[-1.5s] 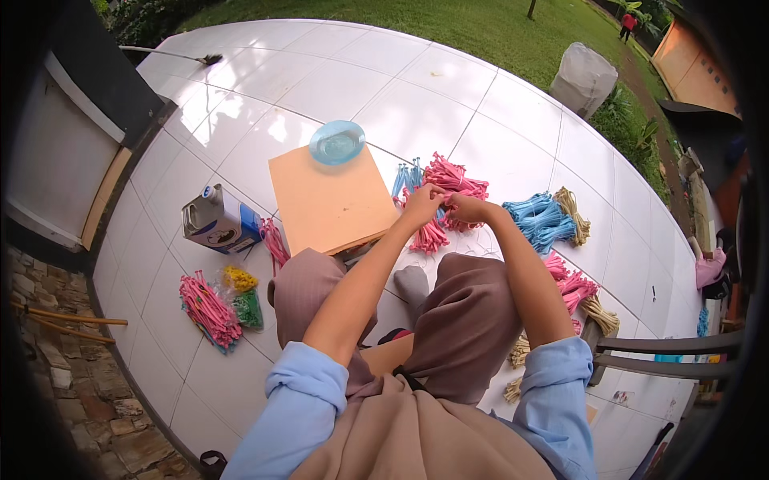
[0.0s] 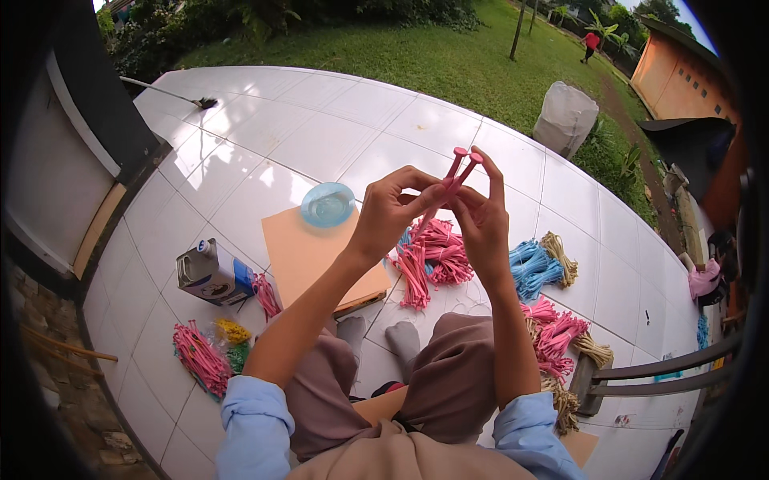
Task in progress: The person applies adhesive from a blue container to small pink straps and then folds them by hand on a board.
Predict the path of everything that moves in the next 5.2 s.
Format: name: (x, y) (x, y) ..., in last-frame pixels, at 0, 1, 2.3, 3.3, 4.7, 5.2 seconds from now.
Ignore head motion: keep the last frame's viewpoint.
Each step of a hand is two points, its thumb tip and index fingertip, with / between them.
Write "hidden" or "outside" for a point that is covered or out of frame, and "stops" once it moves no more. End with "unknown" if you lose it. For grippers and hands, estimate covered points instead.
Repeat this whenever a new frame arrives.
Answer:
pink sandal strap: (449, 190) (427, 201) (423, 226) (391, 233) (366, 237) (365, 236)
left hand: (438, 190)/(443, 189) (413, 215)/(397, 178) (419, 203)/(439, 228) (352, 223)/(357, 204) unknown
right hand: (450, 197)/(477, 153) (432, 214)/(456, 168) (451, 196)/(466, 173) (391, 230)/(374, 177) (375, 242)/(378, 223) (377, 244)/(379, 229)

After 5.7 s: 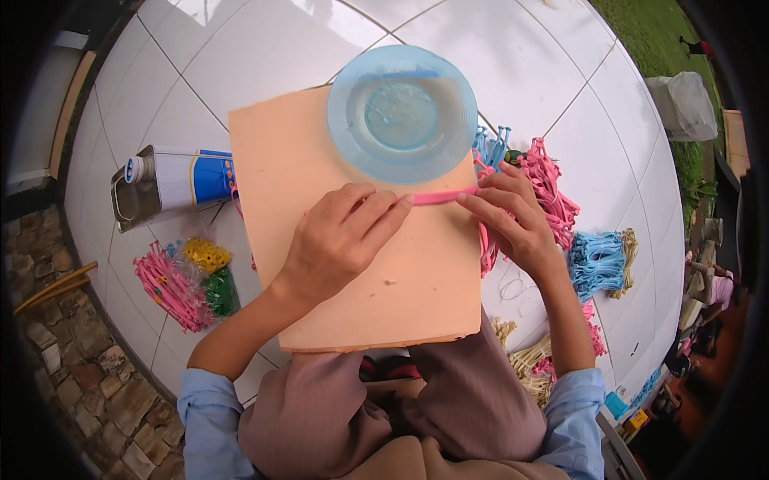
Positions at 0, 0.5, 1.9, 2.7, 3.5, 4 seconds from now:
pink sandal strap: (454, 196) (461, 196) (455, 193) (463, 193) (478, 209) hidden
left hand: (374, 226)/(410, 201) (385, 230)/(414, 205) (389, 228)/(420, 202) (385, 229)/(414, 203) (393, 229)/(412, 218) outside
right hand: (477, 214)/(461, 191) (485, 199)/(470, 165) (483, 204)/(459, 200) (477, 206)/(480, 176) (484, 213)/(502, 186) unknown

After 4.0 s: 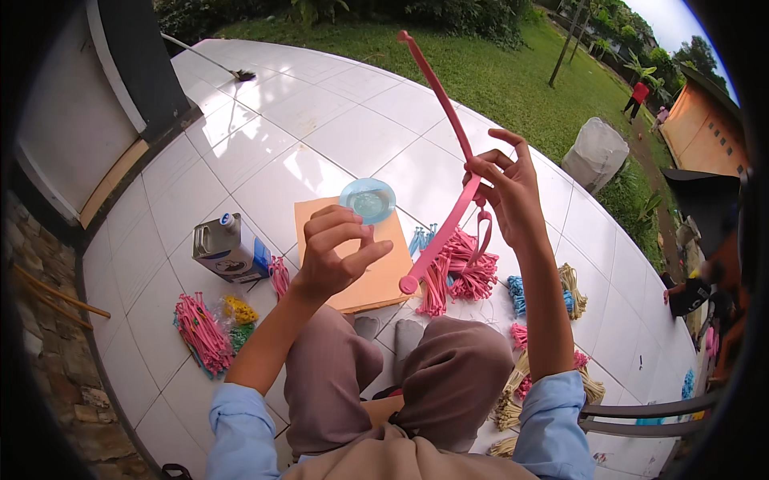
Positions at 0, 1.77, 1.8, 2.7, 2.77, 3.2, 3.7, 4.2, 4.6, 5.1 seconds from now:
pink sandal strap: (473, 180) (472, 237) (467, 240) (443, 224) (441, 227) (448, 243) (415, 245) stops
left hand: (372, 232)/(394, 246) (434, 211)/(445, 213) (429, 204)/(441, 208) (442, 234)/(436, 248) (443, 236)/(437, 250) (384, 223)/(376, 217) (357, 258)/(363, 254) (352, 263)/(370, 252) stops
right hand: (471, 159)/(488, 137) (492, 227)/(482, 203) (494, 226)/(483, 202) (447, 228)/(464, 185) (449, 229)/(460, 187) (487, 213)/(488, 185) (432, 214)/(423, 203) (422, 211)/(413, 206) (417, 210)/(409, 212) (410, 213)/(408, 221)

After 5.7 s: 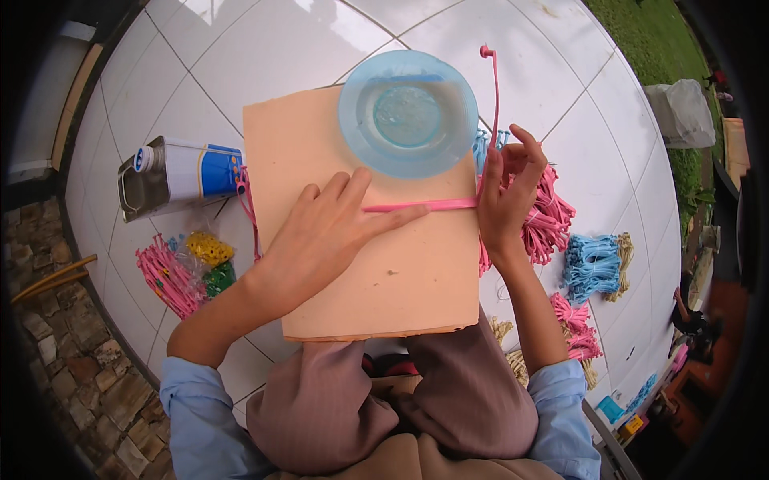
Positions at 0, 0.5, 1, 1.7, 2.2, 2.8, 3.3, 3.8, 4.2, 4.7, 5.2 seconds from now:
pink sandal strap: (471, 203) (468, 203) (470, 200) (500, 238) hidden (145, 276) (257, 196) hidden hidden hidden hidden
left hand: (359, 228)/(421, 203) (362, 223)/(425, 206) (366, 223)/(428, 205) (393, 252)/(398, 227) outside/(185, 429) (144, 279)/(144, 263) (252, 198)/(239, 181) (202, 422)/(186, 365) (562, 251)/(559, 229) (465, 232)/(462, 206) (498, 221)/(494, 218)
right hand: (482, 151)/(519, 122) (475, 181)/(448, 212) (470, 186)/(446, 202) (521, 223)/(567, 196) unknown

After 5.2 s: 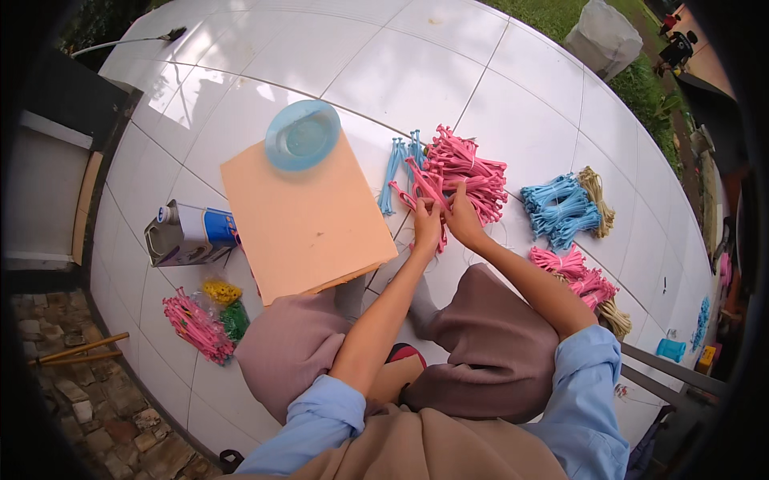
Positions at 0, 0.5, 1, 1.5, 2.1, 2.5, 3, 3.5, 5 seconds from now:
pink sandal strap: (425, 192) (494, 119) (515, 181) (458, 189) (424, 187) (454, 202) (384, 146) (393, 177) (382, 222)
left hand: (437, 200)/(435, 201) (467, 137)/(461, 137) (460, 198)/(501, 153) (435, 211)/(421, 194) (407, 193)/(407, 185) (281, 156)/(280, 164) (305, 226)/(271, 199) (304, 195)/(307, 188) (266, 179)/(273, 175)
right hand: (445, 210)/(448, 185) (591, 134)/(610, 105) (544, 183)/(589, 110) (602, 177)/(655, 118) (435, 181)/(403, 151) (464, 142)/(464, 100) (400, 170)/(391, 131) (406, 189)/(382, 153) (427, 240)/(464, 159)

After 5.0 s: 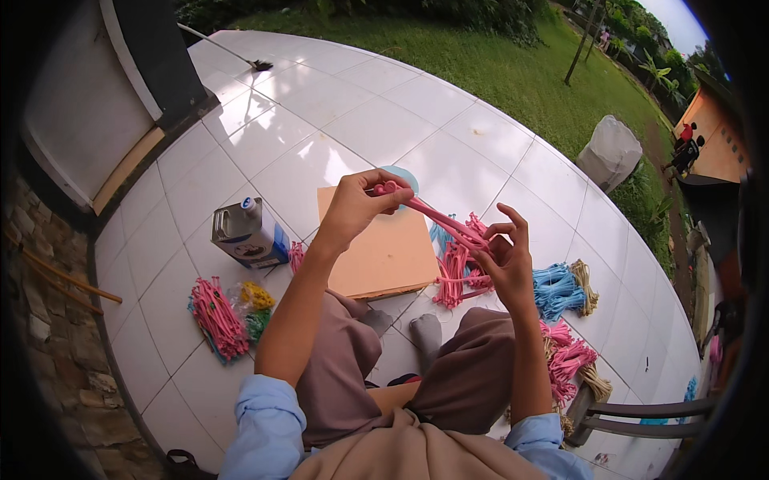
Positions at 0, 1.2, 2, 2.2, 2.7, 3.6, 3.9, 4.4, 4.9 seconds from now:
pink sandal strap: (457, 230) (463, 235) (465, 253) (459, 242) (436, 219) (413, 223) (414, 225) stops
left hand: (410, 189)/(407, 191) (415, 197)/(418, 178) (403, 200)/(395, 202) (400, 189)/(392, 193) (373, 227)/(385, 220) (350, 237)/(379, 227) (365, 246)/(384, 229) (385, 254)/(392, 229) (402, 262)/(402, 231)
right hand: (473, 251)/(499, 207) (478, 248)/(498, 222) (471, 249)/(490, 222) (470, 257)/(479, 221) (448, 219)/(450, 200) (426, 229)/(430, 221) (427, 237)/(434, 224) stops

